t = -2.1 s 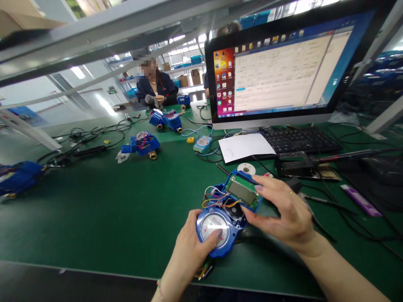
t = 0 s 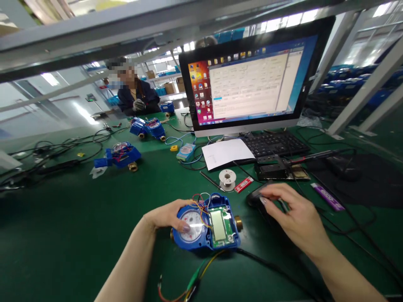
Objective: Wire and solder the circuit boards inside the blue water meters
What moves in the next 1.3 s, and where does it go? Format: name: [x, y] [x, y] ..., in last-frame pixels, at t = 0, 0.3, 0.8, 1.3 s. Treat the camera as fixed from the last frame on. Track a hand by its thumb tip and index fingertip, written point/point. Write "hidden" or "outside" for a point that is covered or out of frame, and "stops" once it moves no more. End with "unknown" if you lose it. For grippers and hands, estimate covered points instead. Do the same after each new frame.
thin piece of solder wire: hidden hidden [220, 147] [241, 142]
left hand: [193, 227]/[205, 212] [187, 213]/[204, 197] [204, 160]/[203, 156] [236, 155]/[232, 156]
right hand: [263, 197]/[259, 194] [221, 189]/[218, 186] [233, 139]/[236, 141] [256, 133]/[256, 138]

